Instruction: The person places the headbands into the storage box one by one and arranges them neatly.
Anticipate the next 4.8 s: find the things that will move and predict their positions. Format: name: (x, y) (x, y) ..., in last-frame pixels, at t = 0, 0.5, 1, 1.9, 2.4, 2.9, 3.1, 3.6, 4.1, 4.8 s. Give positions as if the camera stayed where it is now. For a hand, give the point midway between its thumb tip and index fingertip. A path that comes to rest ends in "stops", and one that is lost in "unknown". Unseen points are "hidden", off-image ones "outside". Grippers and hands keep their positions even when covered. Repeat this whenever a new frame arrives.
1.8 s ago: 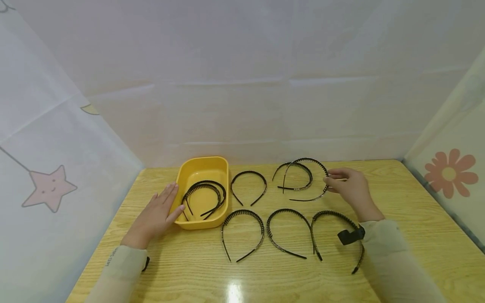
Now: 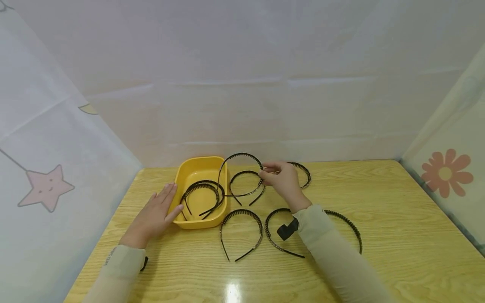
thin black toothed headband: (240, 174) (222, 179) (208, 178) (204, 183) stops
right hand: (254, 169) (234, 172) (220, 171) (210, 173) (208, 179) (212, 179) (218, 178) (238, 180) (267, 182) (302, 194)

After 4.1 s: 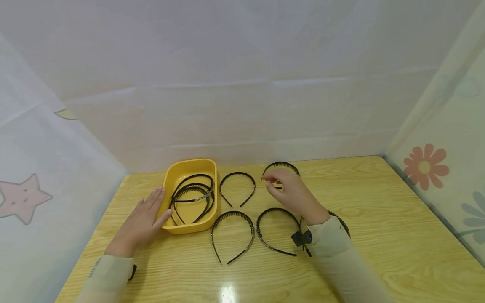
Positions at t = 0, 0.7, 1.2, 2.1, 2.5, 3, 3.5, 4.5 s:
large black toothed headband: (325, 234) (325, 234) (325, 234) (325, 234) (325, 234) (324, 231) (325, 229) (314, 217)
right hand: (257, 182) (292, 193) (308, 199) (320, 213) (323, 214) (324, 213) (326, 209) (321, 198)

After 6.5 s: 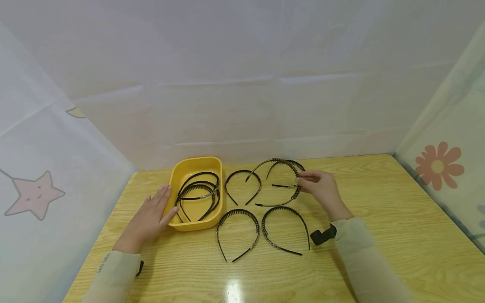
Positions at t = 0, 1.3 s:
large black toothed headband: (274, 183) (236, 178)
right hand: (290, 176) (254, 172)

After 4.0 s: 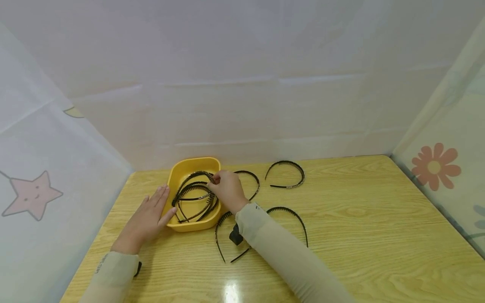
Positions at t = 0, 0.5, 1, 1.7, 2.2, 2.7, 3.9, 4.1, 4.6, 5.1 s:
right hand: (202, 183) (206, 183) (220, 179) (253, 172) (277, 167) (294, 167) (296, 177) (296, 177) (297, 176) (299, 174)

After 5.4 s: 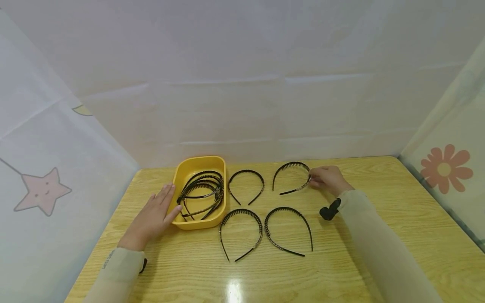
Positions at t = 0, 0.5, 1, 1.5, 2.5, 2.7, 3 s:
small black comb headband: (292, 178) (288, 173) (277, 173) (264, 170) (234, 171) (229, 173) (222, 176)
right hand: (304, 172) (302, 167) (291, 166) (280, 165) (250, 167) (244, 169) (237, 172)

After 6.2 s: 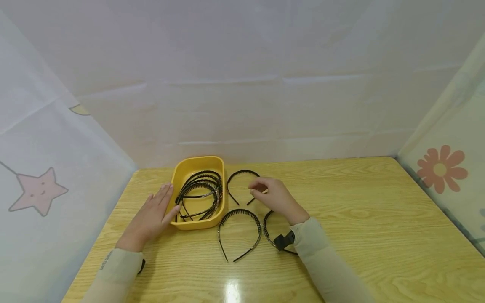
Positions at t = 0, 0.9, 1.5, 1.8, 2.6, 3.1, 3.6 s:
black wavy headband: (286, 230) (286, 230) (287, 230) (287, 230) (289, 224) (283, 212) (273, 201)
right hand: (243, 191) (271, 204) (281, 209) (282, 210) (287, 204) (287, 195) (282, 188)

